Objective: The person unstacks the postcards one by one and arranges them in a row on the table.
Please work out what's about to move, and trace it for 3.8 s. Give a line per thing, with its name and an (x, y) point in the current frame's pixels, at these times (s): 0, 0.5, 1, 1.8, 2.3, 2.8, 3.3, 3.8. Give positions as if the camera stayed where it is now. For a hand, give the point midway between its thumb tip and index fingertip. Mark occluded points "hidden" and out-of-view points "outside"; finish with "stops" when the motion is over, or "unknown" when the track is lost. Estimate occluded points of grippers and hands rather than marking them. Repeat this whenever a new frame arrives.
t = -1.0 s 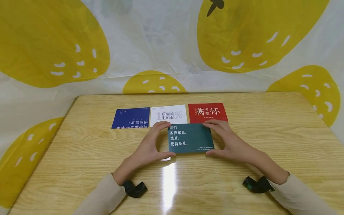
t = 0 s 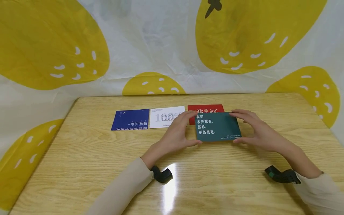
dark green postcard: (218, 127) (230, 120) (236, 117) (244, 114) stops
left hand: (204, 128) (216, 121) (223, 118) (231, 115) (235, 115) (236, 114) (235, 113) (233, 112)
right hand: (236, 129) (248, 123) (255, 118) (263, 116) (265, 115) (264, 116) (262, 116) (262, 115)

